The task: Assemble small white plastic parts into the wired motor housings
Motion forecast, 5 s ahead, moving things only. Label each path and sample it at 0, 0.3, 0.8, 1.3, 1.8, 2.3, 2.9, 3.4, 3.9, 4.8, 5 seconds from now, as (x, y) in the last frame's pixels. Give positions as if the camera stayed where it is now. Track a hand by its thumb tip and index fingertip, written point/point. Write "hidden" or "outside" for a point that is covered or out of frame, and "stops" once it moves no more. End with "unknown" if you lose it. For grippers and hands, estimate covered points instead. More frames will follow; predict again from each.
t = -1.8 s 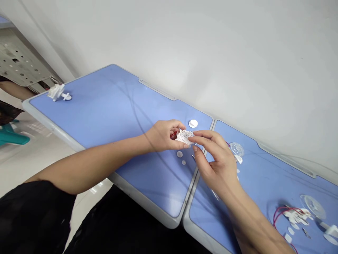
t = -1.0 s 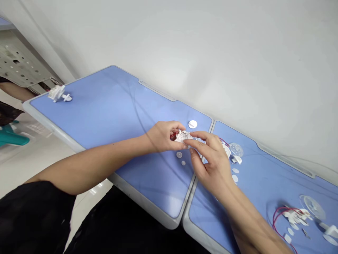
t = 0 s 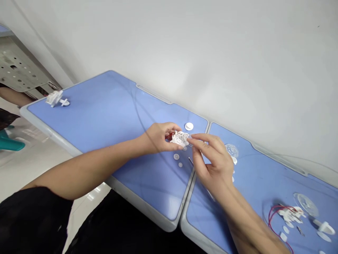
white motor housing with red wires: (180, 139) (177, 131) (178, 133) (178, 133) (177, 132) (177, 133) (178, 134) (178, 135) (178, 135) (180, 139) (181, 140)
small white plastic gear: hidden (184, 148) (185, 149) (184, 148) (194, 148) (187, 148) stops
left hand: (184, 149)/(182, 134) (181, 142)/(180, 125) (180, 145)/(181, 126) (179, 145)/(181, 126) (180, 144)/(181, 126) (179, 144)/(180, 126) (180, 144)/(180, 127) (180, 145)/(181, 128) (180, 145)/(181, 129) (181, 150)/(183, 133) (182, 152)/(183, 133)
right hand: (198, 148)/(187, 143) (190, 153)/(184, 154) (195, 150)/(188, 151) (188, 150)/(182, 146) (193, 147)/(192, 147) (192, 146)/(187, 147) (191, 148)/(183, 147) (190, 148)/(183, 147) (192, 147)/(186, 146) (184, 166)/(180, 166) (182, 165)/(180, 166)

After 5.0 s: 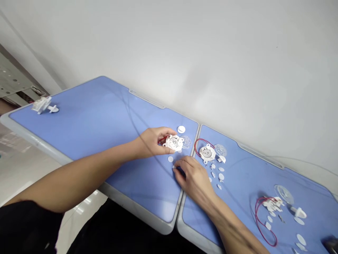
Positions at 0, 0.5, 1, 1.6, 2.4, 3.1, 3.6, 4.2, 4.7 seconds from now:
white motor housing with red wires: (174, 143) (176, 147) (180, 155) (179, 156) (179, 158) (173, 136) (174, 138) stops
small white plastic gear: (174, 167) (184, 161) (186, 161) (186, 161) (185, 161) (169, 164) stops
left hand: (175, 154)/(176, 136) (177, 158)/(179, 140) (180, 167)/(184, 147) (181, 168)/(184, 150) (182, 170)/(185, 151) (177, 143)/(173, 130) (177, 145)/(174, 131) (177, 150)/(176, 135) (177, 149)/(177, 134)
right hand: (177, 167)/(174, 168) (187, 163)/(185, 163) (189, 163)/(187, 161) (189, 163)/(186, 162) (188, 163)/(186, 163) (168, 166)/(168, 166) (169, 165)/(168, 163) (170, 166)/(168, 165) (170, 168)/(167, 165)

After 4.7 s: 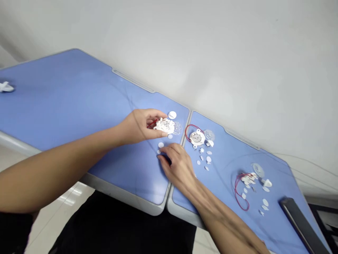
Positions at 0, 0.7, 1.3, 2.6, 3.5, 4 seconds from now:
small white plastic gear: (158, 152) (158, 152) (158, 152) (158, 152) (181, 145) (187, 144)
right hand: (161, 155)/(158, 152) (215, 172)/(211, 173) (210, 168)/(206, 168) (168, 160)/(163, 159) (180, 147)/(178, 147) (189, 146)/(186, 147)

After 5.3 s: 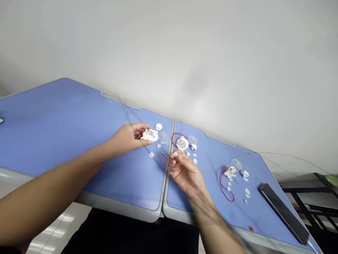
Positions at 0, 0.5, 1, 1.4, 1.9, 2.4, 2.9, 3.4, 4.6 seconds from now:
white motor housing with red wires: (150, 135) (152, 134) (152, 134) (151, 134) (145, 133) (146, 133) (147, 134) (144, 131) (148, 134)
small white plastic gear: (175, 154) (209, 183) (230, 194) (211, 182) (141, 149) (120, 145) (114, 144) (133, 161) (147, 171)
left hand: (153, 142)/(152, 129) (154, 141)/(152, 129) (154, 140)/(153, 128) (154, 141)/(152, 129) (148, 141)/(149, 129) (144, 138)/(149, 129) (145, 138)/(149, 130) (150, 139)/(149, 127) (151, 140)/(148, 128)
right hand: (178, 155)/(177, 154) (210, 186)/(209, 185) (232, 198)/(230, 197) (213, 185)/(213, 185) (141, 152)/(142, 142) (116, 145)/(121, 141) (107, 145)/(117, 140) (132, 163)/(135, 163) (197, 171)/(194, 169)

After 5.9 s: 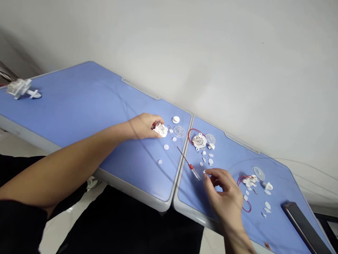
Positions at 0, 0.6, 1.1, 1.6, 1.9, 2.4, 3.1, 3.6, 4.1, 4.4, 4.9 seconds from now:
small white plastic gear: (160, 162) (160, 162) (160, 162) (160, 162) (160, 162) (164, 160) (161, 152) (159, 152) (157, 152) stops
small white plastic gear: (204, 172) (184, 169) (180, 166) (183, 169) (186, 169) (186, 170) (164, 163) (154, 164) (152, 163) (151, 162) (149, 161)
left hand: (162, 137)/(163, 126) (156, 138)/(161, 126) (154, 139)/(162, 126) (159, 164)/(163, 158) (159, 164)/(161, 163) (165, 161)/(163, 161) (158, 155)/(158, 152) (159, 155)/(158, 154) (159, 153)/(160, 158) (158, 157)/(157, 155) (156, 156)/(155, 155)
right hand: (206, 174)/(204, 174) (185, 169)/(182, 169) (181, 167)/(179, 166) (184, 166)/(180, 166) (186, 167)/(182, 167) (187, 168)/(183, 169) (168, 160)/(168, 158) (161, 162)/(161, 160) (162, 161)/(162, 160) (162, 160)/(162, 158) (156, 158)/(161, 159)

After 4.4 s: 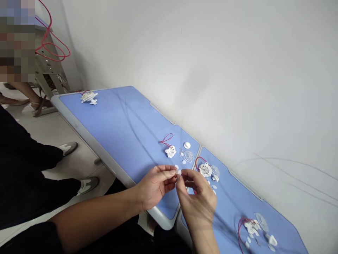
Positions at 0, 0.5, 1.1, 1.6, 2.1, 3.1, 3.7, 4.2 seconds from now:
small white plastic gear: (176, 167) (176, 167) (174, 167) (173, 167) (174, 168) (168, 156) (166, 149) (163, 148)
small white plastic gear: (179, 172) (177, 172) (176, 169) (175, 170) (175, 170) (170, 157) (168, 151) (165, 149)
left hand: (177, 172)/(175, 170) (177, 170)/(174, 170) (174, 169)/(175, 167) (174, 167)/(174, 168) (174, 168)/(175, 168) (168, 156)/(168, 156) (166, 149)/(164, 148) (163, 147)/(160, 148)
right hand: (179, 175)/(179, 174) (175, 172)/(177, 175) (176, 170)/(178, 169) (176, 169)/(176, 168) (176, 171)/(176, 169) (171, 159)/(172, 155) (168, 151)/(168, 148) (165, 149)/(165, 147)

